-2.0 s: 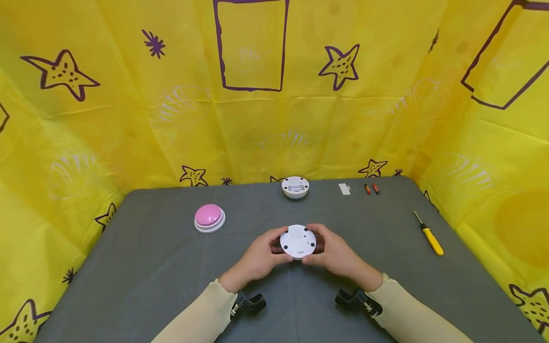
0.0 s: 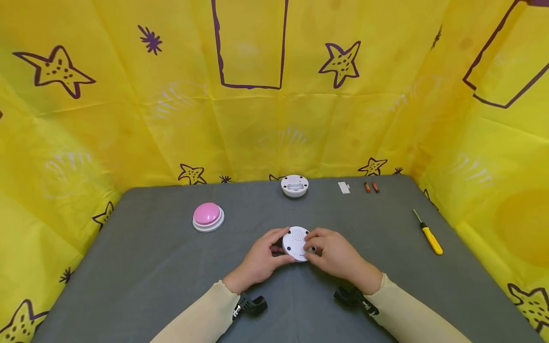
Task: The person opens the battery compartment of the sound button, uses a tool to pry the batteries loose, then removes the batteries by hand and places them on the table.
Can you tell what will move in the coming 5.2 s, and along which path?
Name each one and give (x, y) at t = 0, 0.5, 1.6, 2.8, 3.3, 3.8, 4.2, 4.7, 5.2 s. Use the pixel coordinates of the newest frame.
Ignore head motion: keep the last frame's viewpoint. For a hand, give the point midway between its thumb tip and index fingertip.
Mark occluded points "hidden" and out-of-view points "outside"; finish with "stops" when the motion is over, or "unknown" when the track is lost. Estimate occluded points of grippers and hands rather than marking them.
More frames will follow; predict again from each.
white battery cover: (299, 249) (300, 251) (299, 251) (300, 248) (300, 245) (302, 239) (317, 223) (346, 206) (353, 199)
right hand: (302, 255) (302, 259) (303, 262) (299, 257) (301, 252) (306, 245) (319, 226) (349, 205) (356, 200)

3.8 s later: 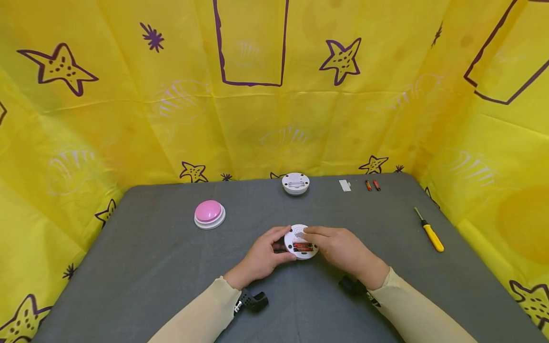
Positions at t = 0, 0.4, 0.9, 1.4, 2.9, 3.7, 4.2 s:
white battery cover: (303, 235) (318, 220) (347, 203) (354, 196) (352, 205) stops
right hand: (306, 242) (320, 223) (350, 203) (357, 197) (369, 191) (463, 200) (461, 219)

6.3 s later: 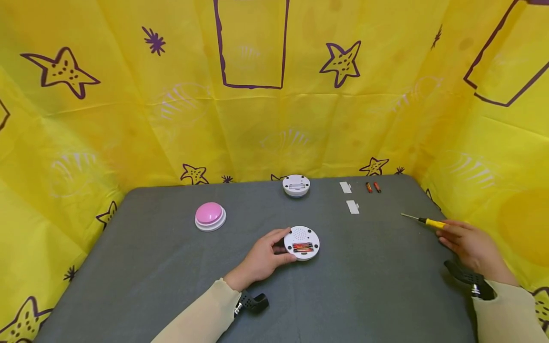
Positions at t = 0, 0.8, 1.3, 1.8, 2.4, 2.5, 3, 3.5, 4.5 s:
yellow-handled screwdriver: (431, 223) (442, 221) (432, 215) (400, 203) (361, 210) (355, 214) (338, 225) stops
right hand: (443, 225) (462, 213) (451, 206) (415, 193) (375, 197) (368, 201) (347, 212) (340, 216) (344, 220)

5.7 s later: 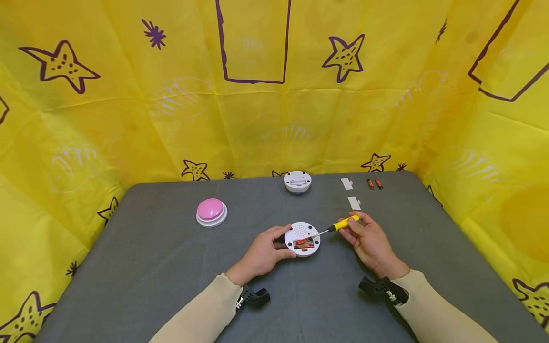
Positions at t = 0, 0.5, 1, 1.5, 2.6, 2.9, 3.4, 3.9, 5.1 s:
right hand: (347, 217) (349, 217) (352, 215) (353, 213) (342, 217) (338, 222) (337, 223) (346, 220) (335, 226)

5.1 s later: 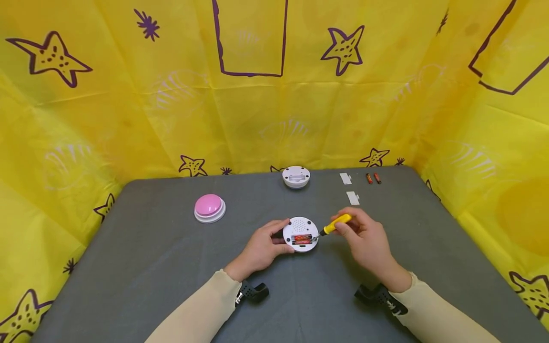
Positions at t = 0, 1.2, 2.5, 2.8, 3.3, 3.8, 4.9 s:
yellow-handled screwdriver: (330, 228) (331, 225) (338, 234) (338, 238) (342, 247) (363, 212) (429, 221)
orange and black battery: (302, 242) (273, 291) stops
right hand: (334, 222) (339, 218) (347, 237) (348, 242) (342, 251) (360, 219) (431, 223)

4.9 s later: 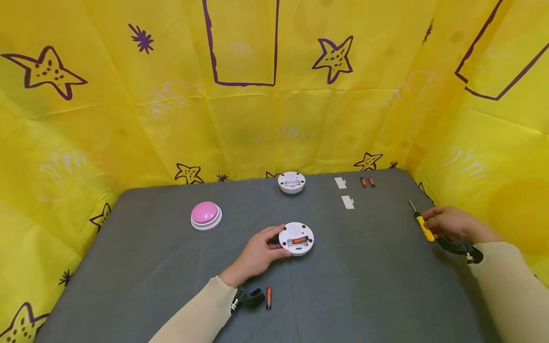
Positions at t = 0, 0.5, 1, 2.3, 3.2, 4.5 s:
right hand: (424, 225) (428, 221) (418, 189) (266, 304) (264, 309) (269, 303)

